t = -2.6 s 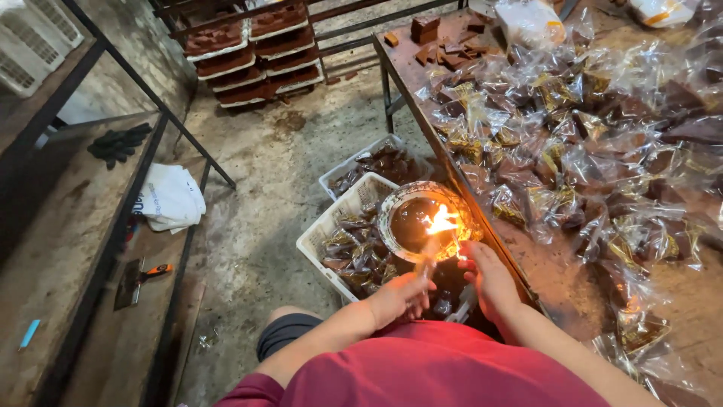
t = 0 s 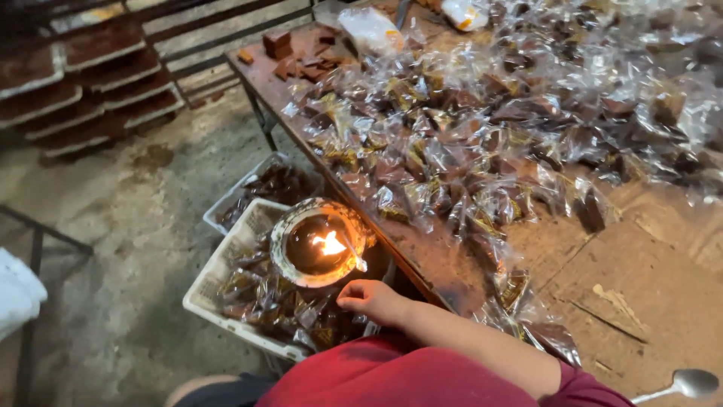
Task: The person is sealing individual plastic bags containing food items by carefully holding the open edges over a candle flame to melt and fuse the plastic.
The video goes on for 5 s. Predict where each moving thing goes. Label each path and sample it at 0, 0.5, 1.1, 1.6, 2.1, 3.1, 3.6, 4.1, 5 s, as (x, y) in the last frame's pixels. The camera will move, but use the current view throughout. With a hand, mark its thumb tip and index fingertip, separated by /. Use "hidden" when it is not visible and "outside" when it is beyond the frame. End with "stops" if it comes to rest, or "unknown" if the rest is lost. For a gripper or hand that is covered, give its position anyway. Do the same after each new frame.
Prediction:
clear bag with brown cake wedge: hidden hidden hidden hidden hidden (325, 301) (328, 313) (339, 321) (336, 312)
right hand: (339, 302)/(340, 301) (339, 301)/(342, 300) (338, 302)/(338, 304) (344, 287)/(344, 292) (453, 237)/(484, 191) (349, 266)/(355, 274) (338, 303)/(322, 287) (346, 281)/(335, 274) (334, 295)/(329, 288)

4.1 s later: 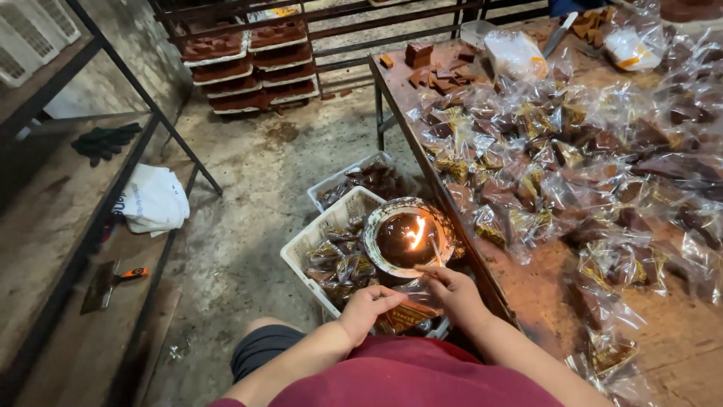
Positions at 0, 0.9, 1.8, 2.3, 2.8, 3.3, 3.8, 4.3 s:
clear bag with brown cake wedge: (407, 313) (405, 305) (418, 297) (388, 305) hidden hidden hidden hidden
clear bag with brown cake wedge: (489, 226) (489, 226) (489, 226) (489, 226) (489, 226) (489, 226) (448, 236) (390, 297)
left hand: (403, 297)/(401, 300) (422, 318)/(412, 294) (416, 305)/(417, 291) (390, 287)/(383, 277) (383, 298)/(385, 292) (381, 300)/(381, 293) (378, 286)/(377, 276) (395, 300)/(390, 278)
right hand: (424, 279)/(415, 270) (410, 288)/(405, 281) (420, 269)/(419, 273) (416, 282)/(423, 291) (429, 271)/(433, 264) (506, 244)/(522, 247) (443, 270)/(451, 241) (403, 298)/(417, 254)

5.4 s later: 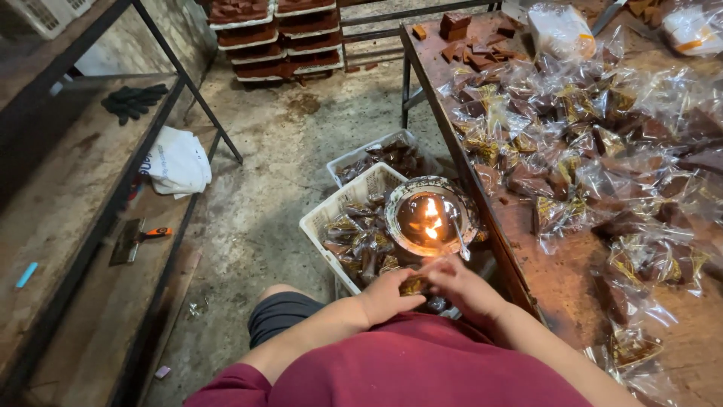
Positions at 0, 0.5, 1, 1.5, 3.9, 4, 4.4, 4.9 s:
clear bag with brown cake wedge: (415, 284) (424, 279) (419, 244) (418, 271) hidden hidden hidden hidden
left hand: (424, 301)/(419, 278) (430, 297)/(421, 276) (417, 252)/(418, 266) (420, 282)/(415, 258) (349, 272)/(350, 271) (347, 273)/(348, 271) (341, 271)/(334, 288) (338, 271)/(328, 287)
right hand: (423, 271)/(427, 257) (439, 254)/(431, 251) (475, 238)/(471, 233) (436, 258)/(434, 266) unknown

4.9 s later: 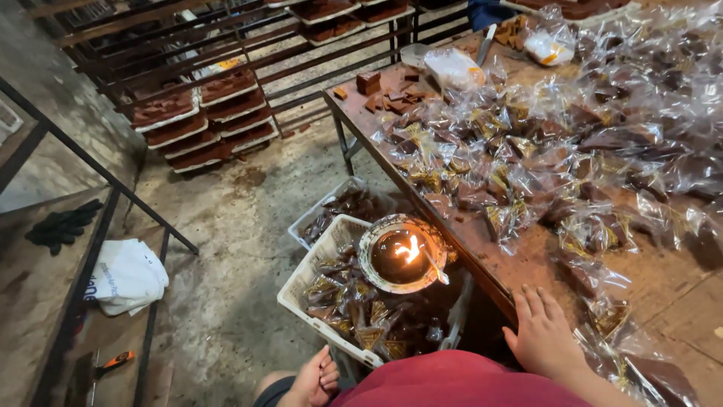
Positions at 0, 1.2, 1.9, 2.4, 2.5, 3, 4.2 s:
clear bag with brown cake wedge: (584, 275) (585, 273) (400, 316) (409, 326) (408, 325) (410, 337) (413, 331)
left hand: (328, 344)/(323, 365) (367, 348)/(361, 364) (402, 319)/(390, 298) (397, 315)/(395, 314) (401, 316)/(397, 309) (408, 324)/(397, 305) (429, 339)/(417, 325)
right hand: (503, 330)/(518, 291) (570, 263)/(584, 269) (420, 308)/(422, 314) (432, 293)/(428, 282) (431, 296)/(429, 294) (422, 311)/(416, 300) (428, 301)/(426, 284)

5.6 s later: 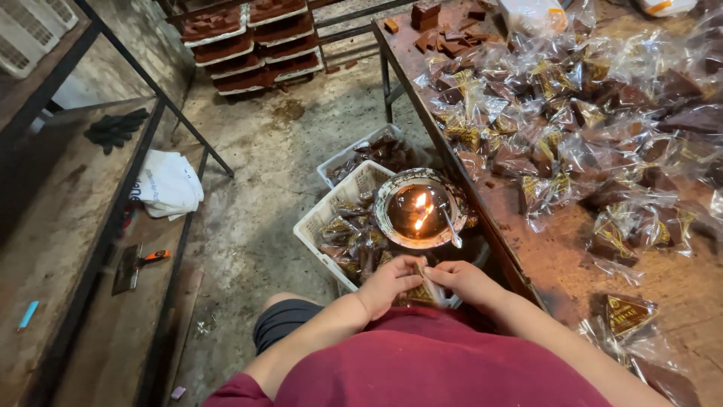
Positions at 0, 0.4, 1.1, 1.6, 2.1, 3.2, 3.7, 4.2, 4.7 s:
clear bag with brown cake wedge: (543, 194) (543, 194) (417, 265) (405, 267) (407, 285) (421, 271) (413, 251) (428, 262) (409, 282)
left hand: (422, 278)/(422, 261) (390, 263)/(374, 261) (389, 263)/(395, 247) (401, 276)/(386, 242) (408, 270)/(406, 269) (425, 296)/(418, 275) (411, 258)/(420, 267) (424, 277)/(426, 272) (412, 279)/(401, 251)
right hand: (425, 271)/(429, 278) (530, 216)/(542, 205) (451, 258)/(435, 243) (441, 248)/(445, 246) (420, 279)/(423, 267) (455, 235)/(446, 230) (474, 232)/(462, 231) (433, 251)/(432, 250) (427, 272)/(430, 281)

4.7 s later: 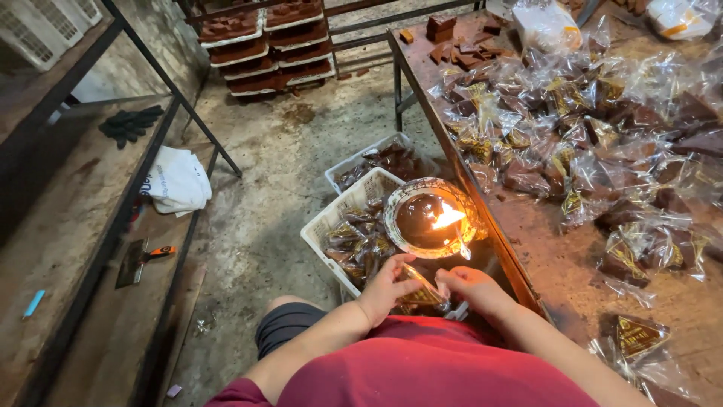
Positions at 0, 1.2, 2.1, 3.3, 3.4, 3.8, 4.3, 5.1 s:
clear bag with brown cake wedge: (420, 288) (426, 249) (424, 293) hidden hidden hidden hidden hidden
left hand: (423, 285)/(412, 257) (433, 262)/(428, 271) (428, 294)/(419, 257) (314, 280)/(321, 284) (315, 278)/(324, 282) (317, 276)/(326, 281) (312, 276)/(322, 278) (315, 281)/(321, 285)
right hand: (438, 279)/(440, 288) (500, 235)/(494, 233) (433, 290)/(443, 304) (504, 290)/(526, 254) (508, 297)/(529, 263) (509, 294)/(527, 268) (507, 285)/(532, 250) (504, 287)/(522, 259)

